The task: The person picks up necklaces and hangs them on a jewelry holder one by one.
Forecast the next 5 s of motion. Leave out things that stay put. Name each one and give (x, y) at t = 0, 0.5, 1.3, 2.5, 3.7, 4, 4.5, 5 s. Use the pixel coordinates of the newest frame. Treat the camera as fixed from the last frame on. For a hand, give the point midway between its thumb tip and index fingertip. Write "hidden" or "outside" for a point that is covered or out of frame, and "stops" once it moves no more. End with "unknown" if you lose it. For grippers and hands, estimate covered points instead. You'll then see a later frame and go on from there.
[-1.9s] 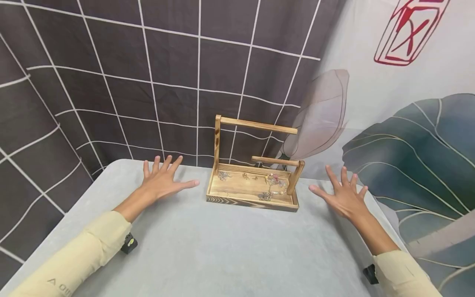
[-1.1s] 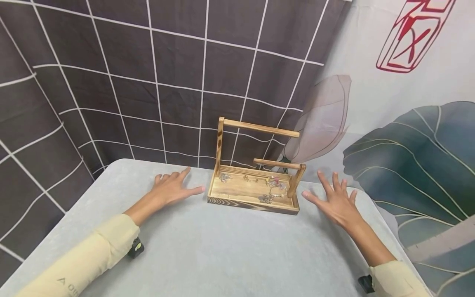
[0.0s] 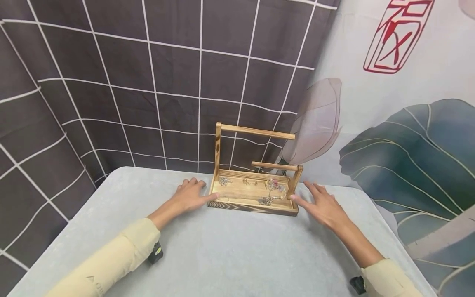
right hand: (303, 189) (295, 195) (277, 199) (269, 205) (272, 192) stops

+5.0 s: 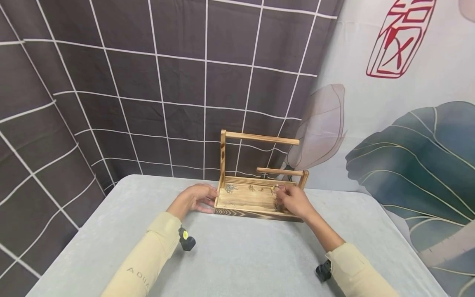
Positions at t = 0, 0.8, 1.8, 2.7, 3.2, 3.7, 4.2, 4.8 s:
dark silver chain necklace: (278, 205) (278, 204) (277, 204) (283, 187) (289, 174) (292, 158) (303, 136) (308, 126)
right hand: (280, 195) (283, 197) (280, 189) (295, 153) (297, 144) (301, 129) (311, 105) (320, 94)

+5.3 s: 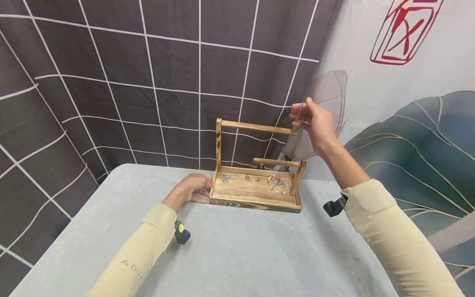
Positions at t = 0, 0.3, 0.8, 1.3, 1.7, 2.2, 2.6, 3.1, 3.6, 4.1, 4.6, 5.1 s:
dark silver chain necklace: (292, 134) (286, 145) (271, 152) (260, 156) (248, 159) (234, 157) (230, 154) (231, 149) stops
right hand: (304, 102) (296, 112) (278, 128) (260, 133) (246, 135) (234, 136) (225, 141) (227, 157) (229, 179) (228, 177) (230, 185) (248, 194)

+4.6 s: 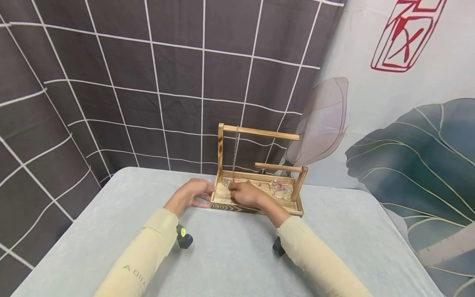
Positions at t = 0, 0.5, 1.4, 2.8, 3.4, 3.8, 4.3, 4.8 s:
silver necklace with pale beads: (227, 183) (235, 186) (242, 190) (243, 190) (242, 191) (252, 194) (256, 189) (271, 177)
right hand: (231, 189) (249, 198) (263, 196) (264, 190) (257, 183) (259, 184) (264, 173) (272, 157)

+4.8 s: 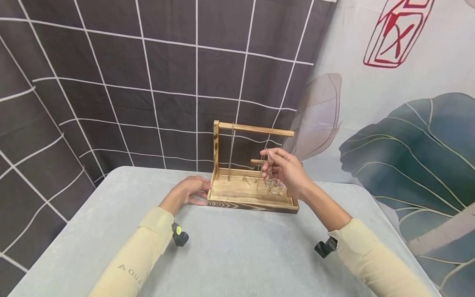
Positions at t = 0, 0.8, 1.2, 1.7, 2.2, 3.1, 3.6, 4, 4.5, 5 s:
silver necklace with pale beads: (266, 173) (284, 155) (290, 150) (298, 137) (303, 129) (291, 143) (286, 149) (279, 153) (270, 155) (259, 152)
right hand: (267, 154) (286, 133) (294, 126) (304, 113) (310, 101) (298, 116) (292, 124) (284, 130) (273, 140) (258, 143)

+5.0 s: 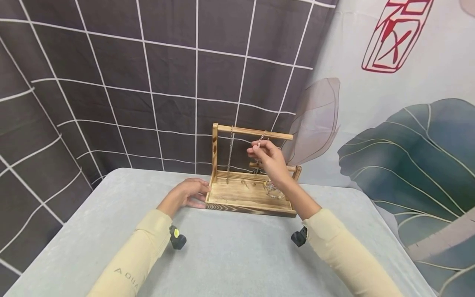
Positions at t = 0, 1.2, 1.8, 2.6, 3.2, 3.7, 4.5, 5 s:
silver necklace with pale beads: (258, 154) (243, 151) (238, 153) (240, 155) stops
right hand: (257, 145) (240, 152) (235, 157) (237, 167) (244, 172) (245, 183) (239, 195) (239, 199)

